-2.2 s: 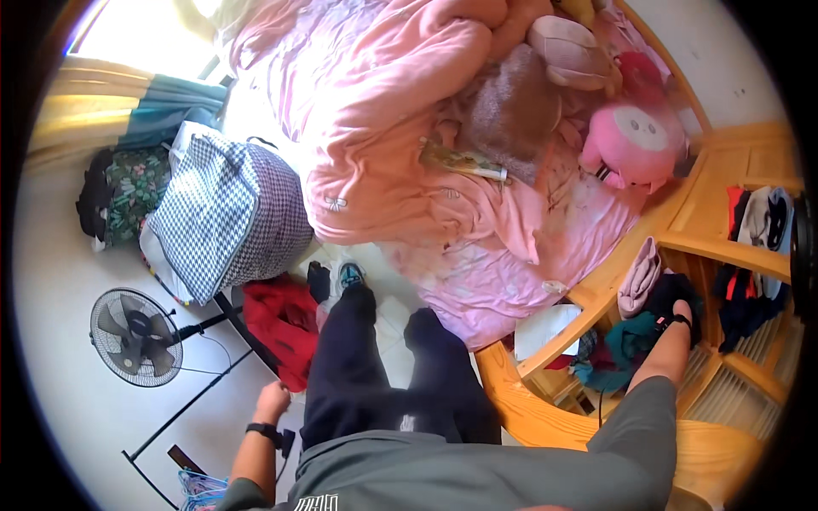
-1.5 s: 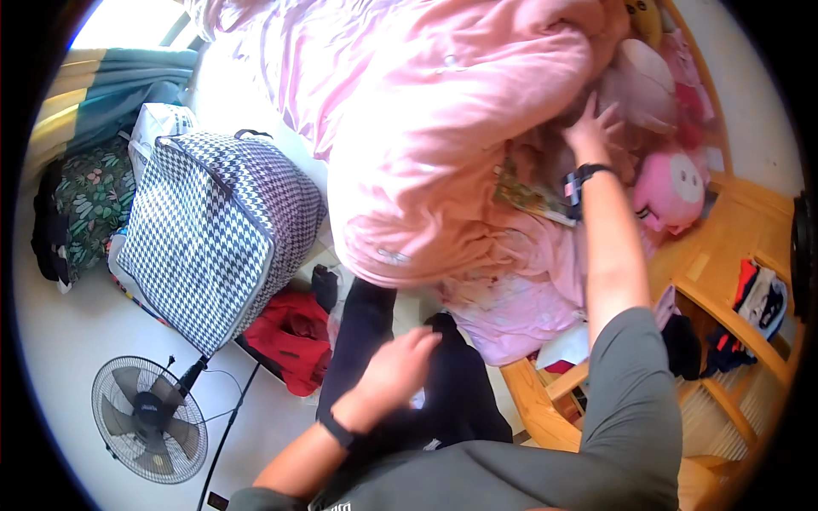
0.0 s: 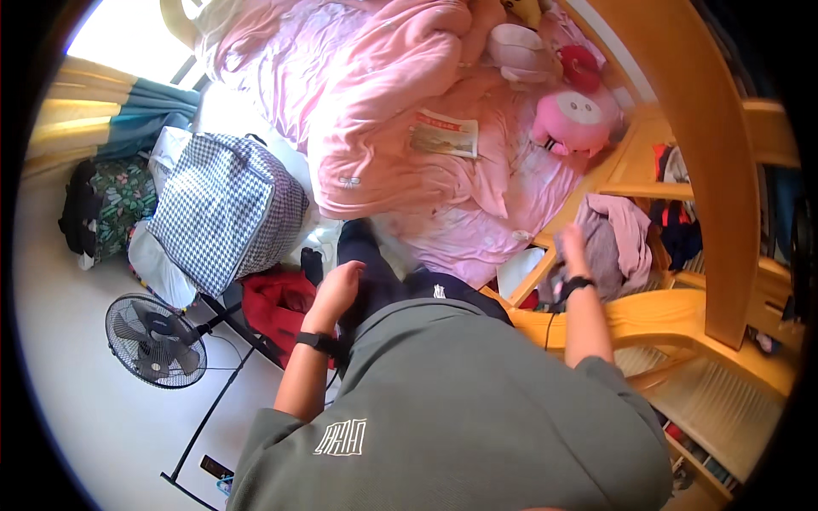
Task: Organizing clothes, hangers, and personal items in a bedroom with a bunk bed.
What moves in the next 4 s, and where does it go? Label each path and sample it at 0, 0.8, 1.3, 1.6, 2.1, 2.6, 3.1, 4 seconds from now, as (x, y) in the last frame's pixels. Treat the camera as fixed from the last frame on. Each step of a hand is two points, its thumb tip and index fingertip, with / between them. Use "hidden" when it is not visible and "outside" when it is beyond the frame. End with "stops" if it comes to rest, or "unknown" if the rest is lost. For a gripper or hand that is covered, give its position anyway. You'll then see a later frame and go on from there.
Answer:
fuzzy mauve garment: (585, 262) (599, 244) stops
pale pink plush toy: (521, 54) (521, 54) (533, 47) (564, 47) (596, 53) stops
white garment: hidden hidden hidden (528, 66) (542, 59) (554, 68) (503, 190) (608, 290)
left hand: (359, 269)/(364, 266) (417, 110)/(418, 80) (407, 113)/(388, 98) (400, 118)/(378, 93) (405, 118)/(390, 95) (402, 118)/(390, 101) (397, 121)/(386, 95) (380, 121)/(376, 105)
right hand: (563, 227)/(562, 221) (505, 157)/(510, 151) (552, 50)/(549, 56) (603, 53)/(598, 50) (542, 70)/(561, 68) (593, 107)/(586, 93) (510, 235)/(510, 236) (653, 291)/(655, 297)

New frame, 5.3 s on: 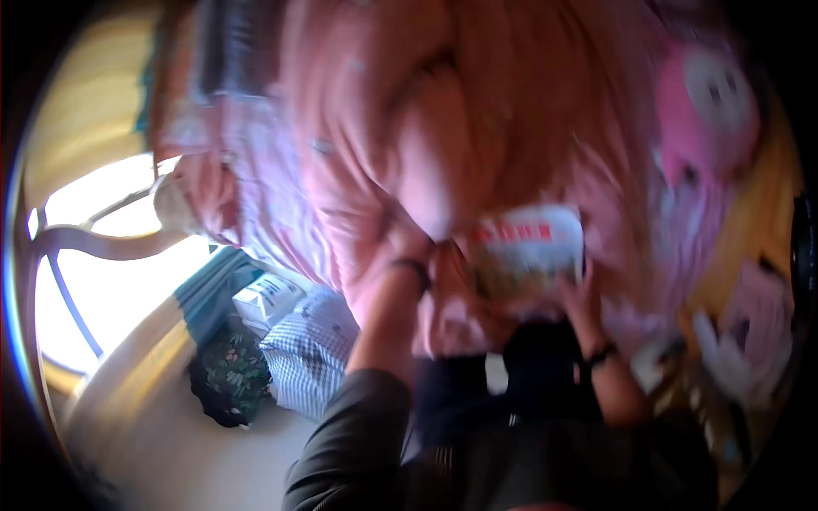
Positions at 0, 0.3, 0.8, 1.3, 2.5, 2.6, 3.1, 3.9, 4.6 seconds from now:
newspaper with red masthead: (527, 252) (528, 250) (592, 297) (589, 365) hidden hidden hidden hidden hidden
salmon pink fleece blanket: (435, 128) (435, 128) (435, 128) (435, 128) (435, 128) (435, 128) (435, 128) (450, 176) (484, 220)
left hand: (429, 215)/(403, 199) (432, 220)/(404, 201) (428, 212)/(394, 192) (435, 234)/(394, 205) (431, 286)/(406, 248) (439, 285)/(414, 247) (436, 286)/(404, 245) (438, 288)/(413, 249) (463, 379)/(444, 363)
right hand: (558, 272)/(584, 249) (558, 253)/(556, 246) (617, 303)/(613, 293) (607, 372)/(608, 357) (543, 361)/(547, 353) (539, 282)/(551, 266) (508, 348)/(506, 338) (629, 313)/(629, 310) (557, 410)/(567, 390)

